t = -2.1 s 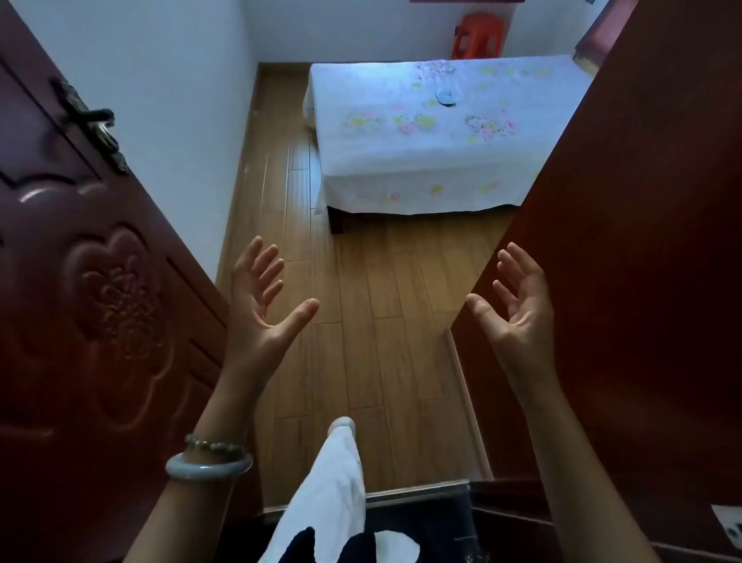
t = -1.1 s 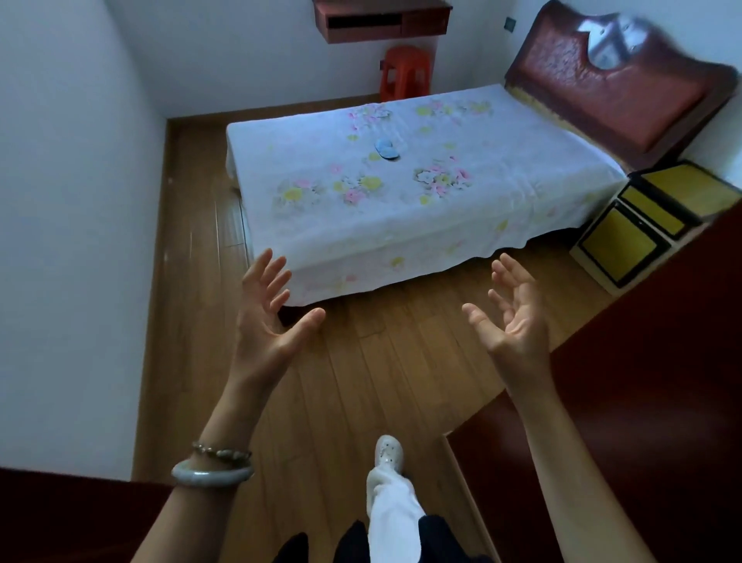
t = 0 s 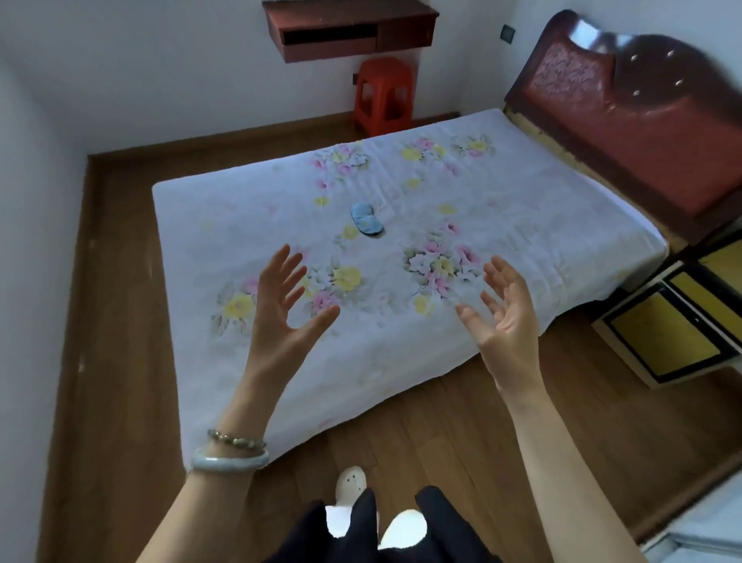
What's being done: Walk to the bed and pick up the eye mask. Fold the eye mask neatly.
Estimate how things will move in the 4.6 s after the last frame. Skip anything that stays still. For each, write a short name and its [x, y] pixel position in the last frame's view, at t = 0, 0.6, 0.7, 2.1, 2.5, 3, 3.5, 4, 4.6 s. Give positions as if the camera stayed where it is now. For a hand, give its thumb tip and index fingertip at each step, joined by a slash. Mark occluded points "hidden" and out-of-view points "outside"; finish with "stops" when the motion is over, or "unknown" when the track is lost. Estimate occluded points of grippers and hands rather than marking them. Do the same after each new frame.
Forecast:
blue and black eye mask: [366, 219] [366, 219] [366, 219] [363, 214] [360, 220] [372, 262] [374, 273] stops
left hand: [341, 306]/[294, 245] [370, 196]/[336, 161] [379, 190]/[348, 159] [361, 238]/[349, 225] [359, 232]/[345, 216] [357, 264]/[355, 260] [381, 284]/[369, 275] [376, 280]/[364, 269] [383, 286]/[371, 275]
right hand: [453, 301]/[487, 252] [439, 187]/[452, 159] [441, 174]/[451, 148] [375, 231]/[369, 225] [368, 213]/[364, 213] [393, 255]/[391, 254] [385, 279]/[380, 269] [382, 278]/[381, 270] [395, 271]/[395, 261]

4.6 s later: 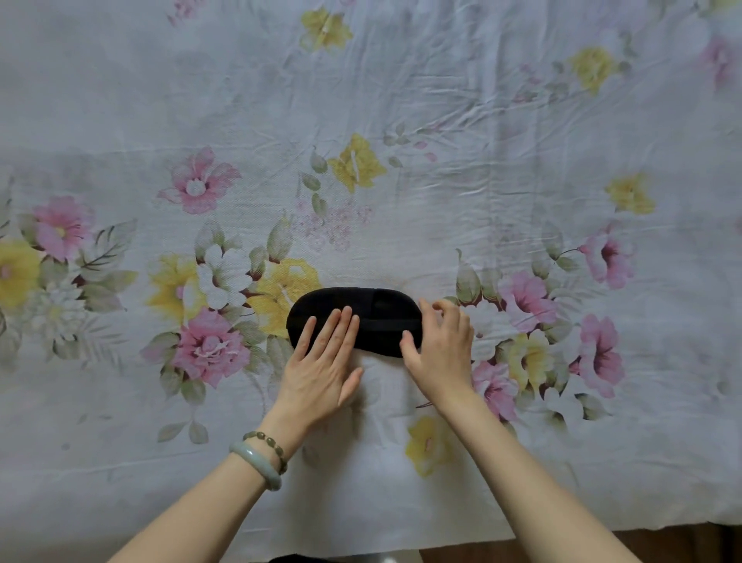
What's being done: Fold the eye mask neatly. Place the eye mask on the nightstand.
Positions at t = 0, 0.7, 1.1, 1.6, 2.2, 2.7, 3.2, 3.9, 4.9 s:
blue and black eye mask: [357, 320] [344, 323] [318, 321] [320, 319] [322, 318] [319, 324] [319, 339] hidden hidden
left hand: [358, 363]/[349, 315] [349, 345]/[335, 306] [287, 335]/[284, 318] [314, 351]/[303, 310] [326, 344]/[310, 295] [303, 336]/[275, 304] [307, 350]/[291, 314] unknown
right hand: [408, 335]/[423, 303] [374, 337]/[384, 313] [293, 369]/[300, 334] [318, 353]/[323, 311] [324, 329]/[332, 287] [337, 331]/[350, 312] [333, 332]/[347, 322] unknown

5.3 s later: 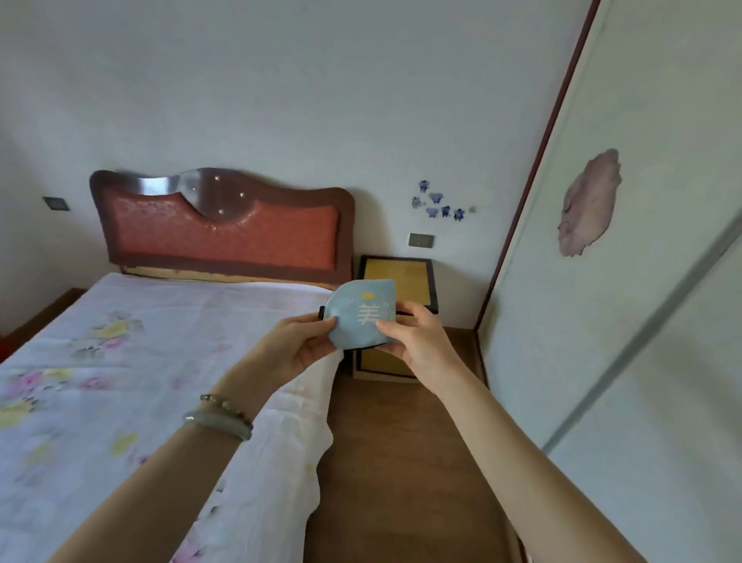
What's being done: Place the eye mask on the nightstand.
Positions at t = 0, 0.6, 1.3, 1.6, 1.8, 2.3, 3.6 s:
blue and black eye mask: [361, 313] [418, 260] [385, 208] [385, 205] [389, 203] [383, 231] [379, 264]
left hand: [334, 320]/[344, 320] [399, 262]/[402, 262] [372, 208]/[374, 209] [374, 205]/[377, 207] [379, 204]/[381, 206] [373, 232]/[368, 234] [377, 271]/[374, 263]
right hand: [373, 323]/[383, 304] [430, 266]/[432, 255] [390, 211]/[396, 207] [391, 207]/[395, 205] [394, 203]/[398, 202] [388, 230]/[391, 228] [378, 267]/[382, 262]

